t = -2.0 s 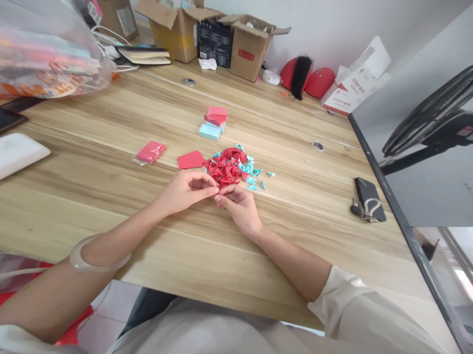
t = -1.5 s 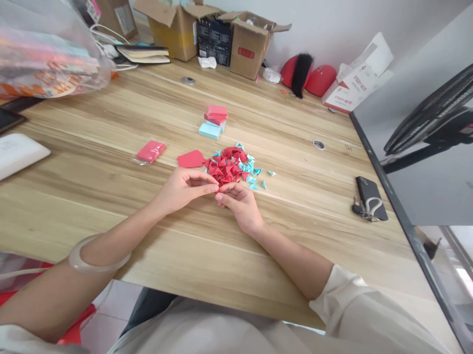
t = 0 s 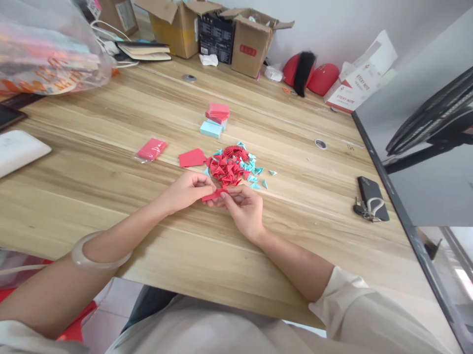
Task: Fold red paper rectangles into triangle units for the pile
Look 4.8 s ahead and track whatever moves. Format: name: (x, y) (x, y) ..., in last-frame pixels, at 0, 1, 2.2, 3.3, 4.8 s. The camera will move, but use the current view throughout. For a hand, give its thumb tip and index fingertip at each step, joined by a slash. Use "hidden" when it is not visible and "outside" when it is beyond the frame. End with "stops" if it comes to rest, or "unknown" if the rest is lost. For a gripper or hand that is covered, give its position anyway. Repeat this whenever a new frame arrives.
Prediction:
left hand: (220, 190)/(216, 196) (222, 190)/(220, 195) (223, 193)/(215, 183) (222, 191)/(217, 183) (221, 191)/(220, 186)
right hand: (221, 195)/(225, 196) (219, 193)/(221, 187) (224, 186)/(226, 191) stops

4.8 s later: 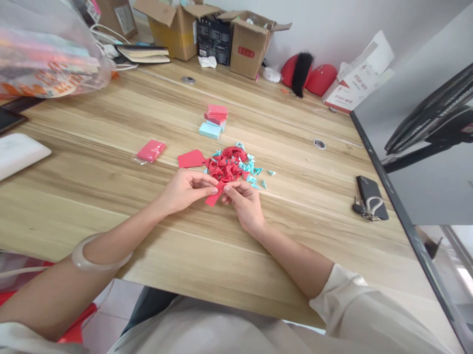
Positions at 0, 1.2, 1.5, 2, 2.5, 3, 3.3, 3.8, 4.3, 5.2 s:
right hand: (223, 187)/(224, 190) (219, 189)/(223, 197) (219, 189)/(222, 198) (220, 190)/(224, 199) (219, 190)/(225, 201) (218, 191)/(224, 200) stops

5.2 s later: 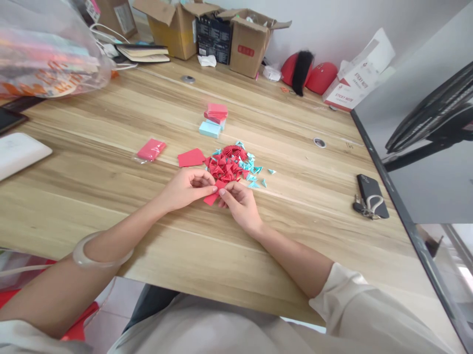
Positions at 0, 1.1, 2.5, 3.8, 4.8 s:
left hand: (222, 189)/(213, 189) (220, 192)/(215, 191) (220, 194)/(212, 200) stops

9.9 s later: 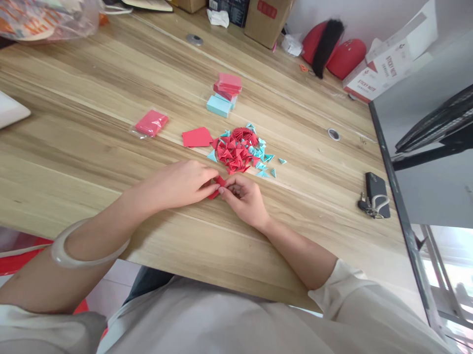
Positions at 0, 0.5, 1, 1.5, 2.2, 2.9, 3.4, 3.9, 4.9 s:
red paper rectangle: (217, 188) (217, 187) (220, 184) (221, 184) (220, 180) stops
left hand: (215, 187)/(206, 191) (216, 185)/(213, 185) (221, 182)/(214, 185) (222, 182)/(218, 187) (222, 180)/(223, 183) (229, 182)/(226, 177) (228, 184)/(229, 177) stops
right hand: (218, 189)/(224, 193) (219, 187)/(224, 191) (222, 184)/(227, 188) (229, 178)/(229, 188) (232, 176)/(226, 185) (227, 178)/(231, 179) (229, 175)/(228, 179) stops

